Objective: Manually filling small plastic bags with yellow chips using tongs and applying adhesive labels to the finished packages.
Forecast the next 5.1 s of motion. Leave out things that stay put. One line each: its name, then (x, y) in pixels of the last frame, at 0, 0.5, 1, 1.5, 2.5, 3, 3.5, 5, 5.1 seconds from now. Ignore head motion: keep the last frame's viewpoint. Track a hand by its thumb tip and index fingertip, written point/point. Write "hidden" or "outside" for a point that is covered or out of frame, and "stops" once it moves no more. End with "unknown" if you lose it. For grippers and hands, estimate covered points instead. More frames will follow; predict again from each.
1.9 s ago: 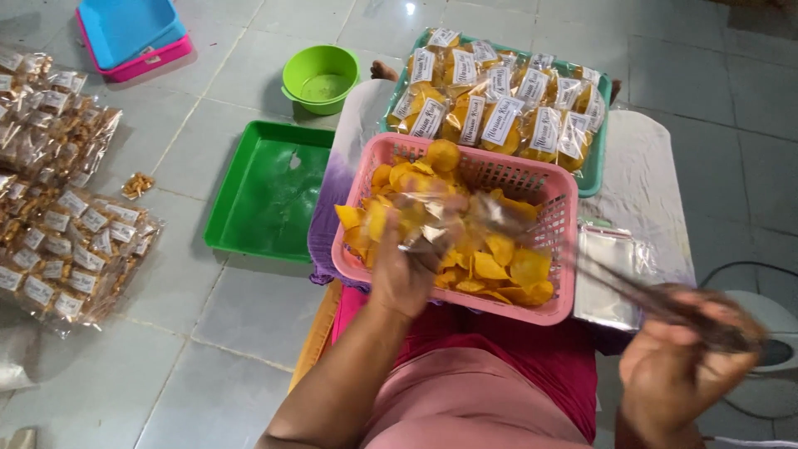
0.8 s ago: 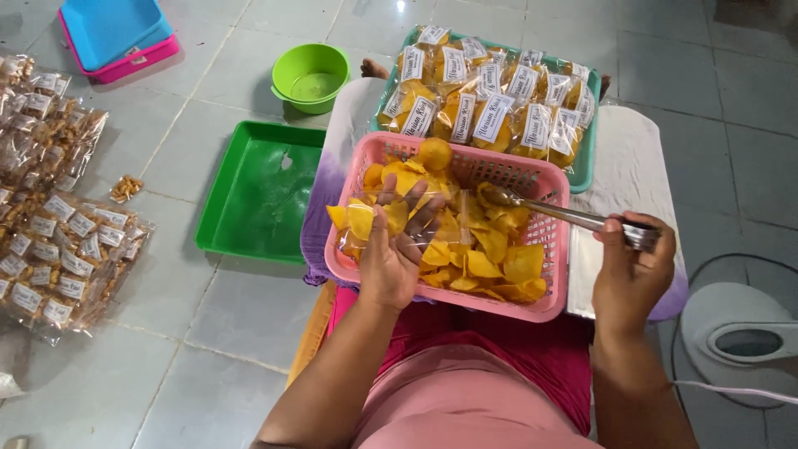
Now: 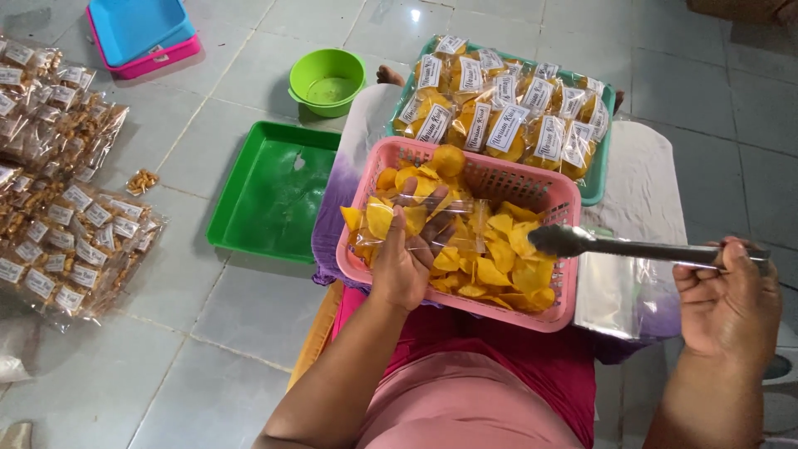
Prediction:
metal tongs: (648, 251) (581, 227) (533, 220) (575, 240) (617, 234) (620, 234) (638, 228) (615, 214) (611, 216)
yellow chip: (525, 239) (472, 230) (433, 217) (434, 214) (425, 209) stops
left hand: (396, 209)/(413, 182) (409, 210)/(430, 184) (416, 212)/(439, 185) (416, 209)/(438, 185) (402, 205)/(422, 180) stops
right hand: (729, 245)/(729, 248) (652, 212)/(650, 216) (607, 214)/(608, 217) (653, 246)/(666, 241) (650, 253)/(682, 238) (656, 258)/(681, 238) (685, 236)/(718, 226) (666, 215)/(692, 207) (663, 217)/(688, 208)

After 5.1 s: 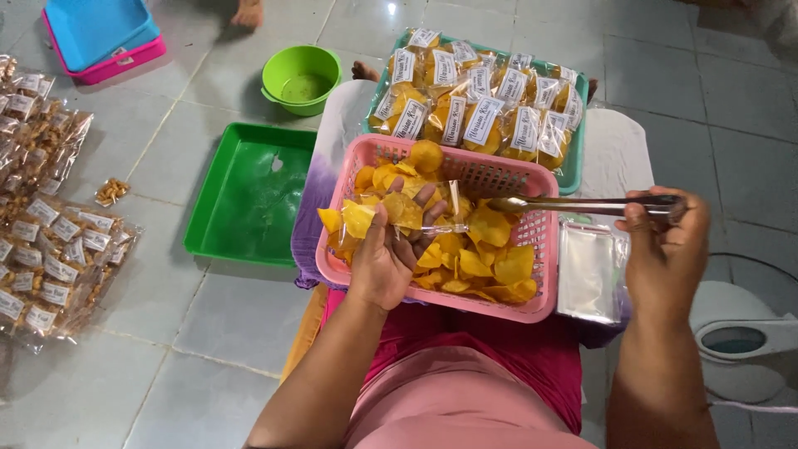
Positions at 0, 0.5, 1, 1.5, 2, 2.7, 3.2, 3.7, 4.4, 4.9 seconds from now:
metal tongs: (586, 206) (631, 203) (606, 205) (537, 220) (563, 229) (578, 236) (529, 237) (590, 244) (511, 243) (511, 243)
small clear bag of chips: (398, 213) (401, 214) (396, 215) (394, 221) (392, 218) (395, 218) (379, 217) (384, 216) (436, 251) (459, 262)
yellow chip: hidden (498, 193) (482, 193) (425, 221) (409, 219) (417, 219) (395, 220) (395, 219) (452, 253) (472, 270)
left hand: (378, 205)/(400, 180) (381, 207)/(403, 181) (381, 209)/(399, 179) (384, 211)/(401, 180) (383, 207)/(400, 181) (402, 215)/(407, 183) (397, 212)/(402, 184) (399, 214)/(401, 185) (452, 251)/(452, 211) (464, 259)/(485, 230)
right hand: (635, 204)/(659, 194) (707, 214)/(723, 212) (676, 216)/(679, 219) (605, 219)/(612, 224) (640, 233)/(653, 229) (656, 257)/(681, 246) (607, 257)/(624, 246) (609, 270)/(646, 261) (510, 306)/(512, 269) (497, 311)/(503, 283)

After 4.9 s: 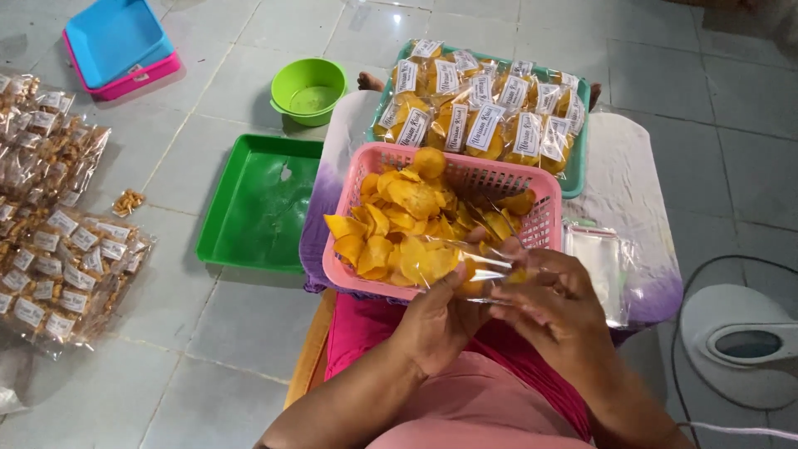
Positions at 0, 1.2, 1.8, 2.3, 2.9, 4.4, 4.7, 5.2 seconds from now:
small clear bag of chips: (459, 267) (480, 273) (460, 256) (454, 255) (457, 257) (487, 282) (491, 286) (492, 286)
yellow chip: (471, 274) (499, 271) (477, 249) (470, 249) (478, 252) (497, 281) (504, 286) (501, 286)
left hand: (463, 263)/(484, 235) (473, 285)/(474, 266) (456, 266)/(456, 279) (451, 266)/(459, 255) (460, 268)/(466, 254) (472, 287)/(485, 277) (477, 292)/(492, 288) (479, 293)/(494, 285)
right hand: (497, 315)/(502, 287) (643, 251)/(632, 244) (553, 275)/(549, 245) (581, 255)/(577, 254) (594, 246)/(592, 241) (577, 280)/(566, 263) (580, 282)/(564, 276) (564, 280)/(552, 271)

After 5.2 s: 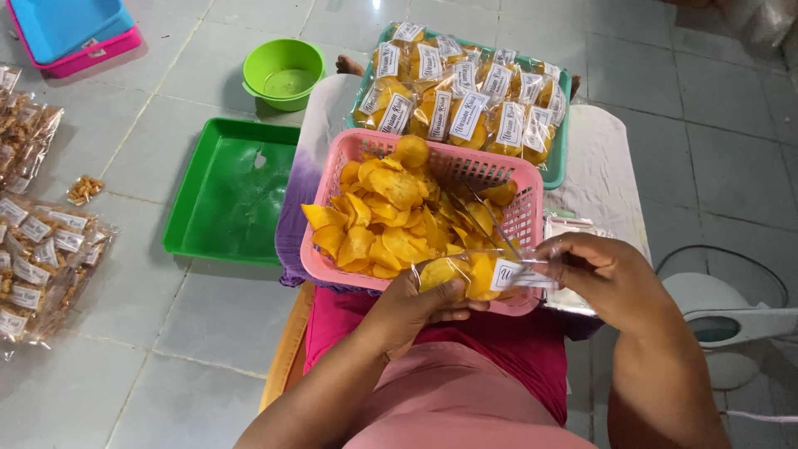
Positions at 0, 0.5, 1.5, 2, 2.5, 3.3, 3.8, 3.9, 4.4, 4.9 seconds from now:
white printed label: (519, 274) (518, 281) (500, 274) (493, 275) (486, 275) (486, 277) (489, 276) (489, 276) (488, 279) (481, 280)
left hand: (461, 281)/(476, 273) (461, 282)/(476, 275) (444, 259)/(461, 244) (450, 267)/(464, 243) (464, 282)/(461, 237) (466, 281)/(455, 236) (447, 271)/(449, 231) (446, 271)/(449, 232) (449, 268)/(455, 229) (459, 273)/(448, 236)
right hand: (544, 267)/(532, 259) (536, 276)/(533, 260) (527, 276)/(534, 246) (524, 274)/(532, 249) (518, 278)/(525, 252) (505, 277)/(508, 259) (505, 279)/(521, 257) (507, 277)/(521, 261) (511, 274)/(520, 258) (503, 278)/(512, 263)

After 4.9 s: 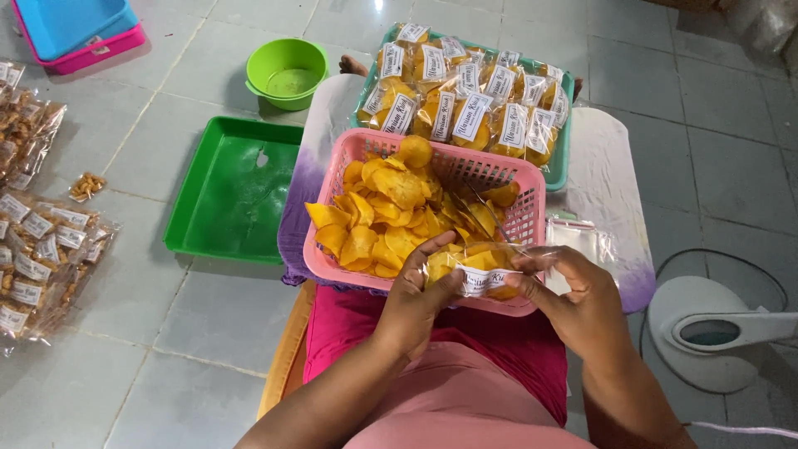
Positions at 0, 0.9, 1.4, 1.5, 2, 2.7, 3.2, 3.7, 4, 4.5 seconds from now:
small clear bag of chips: (479, 271) (476, 269) (474, 269) (477, 269) (480, 272) (457, 272) (455, 272) (453, 270) (457, 273) (469, 281)
white printed label: (485, 281) (475, 279) (472, 283) (470, 280) (476, 283) (437, 271) (440, 272) (443, 273) (447, 275) (460, 284)
left hand: (463, 273)/(452, 236) (465, 282)/(446, 233) (464, 277)/(449, 239) (471, 285)/(451, 243) (457, 276)/(436, 228) (438, 262)/(444, 249) (440, 265)/(437, 227) (443, 270)/(434, 227) (447, 274)/(436, 225) (464, 288)/(456, 244)
right hand: (508, 279)/(516, 264) (504, 279)/(514, 262) (497, 293)/(516, 262) (502, 286)/(519, 257) (529, 284)/(543, 267) (520, 302)/(497, 298) (518, 307)/(496, 289) (486, 307)/(487, 284) (486, 304)/(484, 290) (499, 292)/(499, 290)

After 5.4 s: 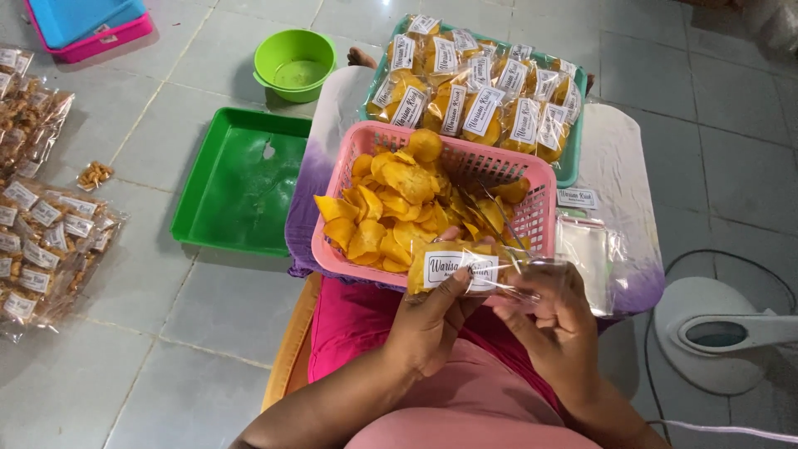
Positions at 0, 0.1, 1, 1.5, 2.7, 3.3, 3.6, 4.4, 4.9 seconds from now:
small clear bag of chips: (474, 271) (476, 271) (520, 275) (500, 300) (490, 285) (478, 303) (471, 304) (474, 297) (466, 331)
white printed label: (461, 271) (464, 272) (502, 285) (486, 292) hidden hidden hidden hidden hidden
left hand: (463, 275)/(454, 231) (466, 275)/(456, 230) (504, 307)/(509, 249) (499, 330)/(516, 282) (454, 249)/(459, 254) (449, 254)/(452, 263) (449, 257)/(450, 259) (458, 271)/(465, 251) (476, 303)/(495, 276)
right hand: (500, 308)/(509, 281) (494, 310)/(504, 288) (544, 292)/(531, 270) (540, 296)/(540, 276) (549, 266)/(579, 226) (514, 274)/(514, 262) (506, 284)/(505, 266) (517, 277)/(502, 292) (501, 333)/(486, 300)

